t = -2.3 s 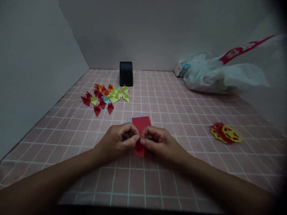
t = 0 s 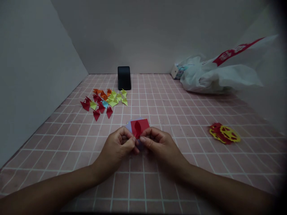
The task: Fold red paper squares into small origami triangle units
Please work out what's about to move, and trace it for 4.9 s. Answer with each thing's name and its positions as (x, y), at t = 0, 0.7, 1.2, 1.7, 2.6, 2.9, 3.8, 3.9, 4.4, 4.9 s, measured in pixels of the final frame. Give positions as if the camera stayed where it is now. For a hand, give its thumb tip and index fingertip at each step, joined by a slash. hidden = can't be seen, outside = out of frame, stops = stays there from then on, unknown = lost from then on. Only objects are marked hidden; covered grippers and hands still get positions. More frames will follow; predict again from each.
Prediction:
partly folded red origami paper: (138, 131) (140, 135) (139, 139) (138, 141) (137, 141) (137, 143) (137, 146) stops
left hand: (138, 139)/(134, 141) (139, 143)/(137, 148) (138, 135)/(140, 133) (139, 138)/(139, 137) (139, 136)/(136, 139) (140, 137)/(137, 139) (139, 137)/(137, 143) stops
right hand: (139, 137)/(141, 140) (139, 139)/(144, 144) (137, 143)/(143, 148) (136, 146)/(142, 149) (139, 136)/(142, 139) (139, 136)/(143, 137) (138, 141)/(142, 139) (138, 141)/(142, 139) (139, 138)/(141, 139) (140, 138)/(142, 140)

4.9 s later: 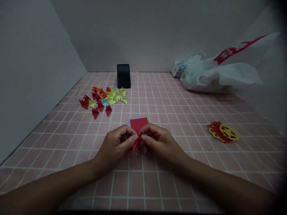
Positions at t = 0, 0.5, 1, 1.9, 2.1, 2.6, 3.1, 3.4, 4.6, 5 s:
partly folded red origami paper: (136, 144) (136, 146) (137, 146) (136, 148) (136, 149) (136, 150) (136, 151) (137, 152) (140, 135) (140, 134)
left hand: (137, 136)/(136, 142) (138, 137)/(137, 141) (138, 136)/(137, 140) (136, 137)/(137, 141) (136, 138)/(136, 142) (138, 139)/(136, 142) (139, 140)/(137, 144) (140, 142)/(139, 146) (137, 137)/(139, 136) (136, 136)/(136, 139)
right hand: (139, 137)/(142, 139) (139, 138)/(142, 140) (140, 138)/(142, 140) (138, 139)/(142, 143) (138, 139)/(140, 145) (139, 139)/(142, 143) (139, 138)/(142, 144) (141, 137)/(143, 145) (147, 129)/(150, 135) (146, 130)/(148, 136)

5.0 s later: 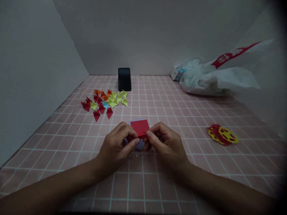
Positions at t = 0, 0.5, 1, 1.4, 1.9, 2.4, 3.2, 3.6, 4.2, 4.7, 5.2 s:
partly folded red origami paper: (140, 136) (140, 136) (139, 133) (137, 133) (136, 133) (136, 135) (137, 139) (139, 142) stops
left hand: (136, 137)/(136, 141) (135, 137)/(135, 138) (136, 132)/(134, 130) (136, 130)/(133, 128) (135, 130)/(130, 124) (137, 134)/(136, 128) (137, 136)/(136, 130) (139, 136)/(141, 139) (139, 136)/(141, 139) (139, 134)/(138, 137) (139, 136)/(138, 139)
right hand: (146, 132)/(148, 138) (147, 132)/(149, 139) (144, 132)/(148, 138) (140, 135)/(144, 141) (139, 137)/(143, 142) (135, 142)/(140, 146) (139, 136)/(142, 140) (140, 137)/(143, 143) stops

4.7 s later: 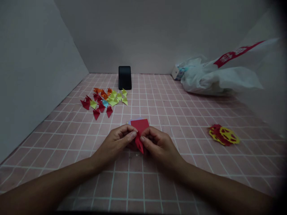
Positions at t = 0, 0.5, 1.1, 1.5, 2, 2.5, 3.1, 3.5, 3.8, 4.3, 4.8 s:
partly folded red origami paper: (139, 143) (139, 144) (141, 145) (141, 146) (141, 146) (141, 146) (142, 148) (141, 147) stops
left hand: (139, 133)/(138, 136) (139, 135)/(138, 138) (139, 135)/(139, 139) (141, 137)/(139, 139) stops

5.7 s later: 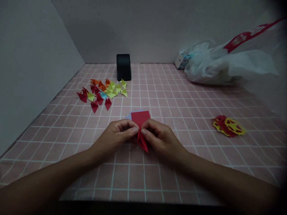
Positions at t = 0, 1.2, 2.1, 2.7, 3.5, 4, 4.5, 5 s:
left hand: (141, 130)/(138, 133) (141, 130)/(138, 134) (140, 132)/(138, 133) (141, 131)/(138, 129) (141, 129)/(138, 133) (146, 138)/(140, 131) (139, 135)/(138, 134) (140, 135)/(139, 136)
right hand: (142, 131)/(143, 138) (140, 131)/(143, 137) (141, 133)/(142, 139) (143, 133)/(144, 139) (143, 132)/(144, 138) (143, 131)/(143, 136) (141, 133)/(139, 133) (142, 134)/(141, 136)

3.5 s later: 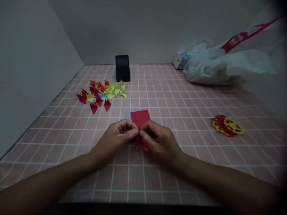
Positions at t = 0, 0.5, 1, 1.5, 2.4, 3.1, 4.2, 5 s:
left hand: (140, 130)/(137, 133) (145, 138)/(139, 132) (138, 135)/(137, 135) (139, 135)/(138, 137) (140, 132)/(137, 134) (138, 136)/(137, 134) (138, 137)/(137, 135) (139, 137)/(138, 139)
right hand: (142, 133)/(143, 139) (142, 131)/(142, 137) (140, 133)/(138, 133) (141, 135)/(140, 137) (140, 133)/(140, 134) (140, 134)/(139, 137) (140, 131)/(140, 138) (141, 130)/(142, 138)

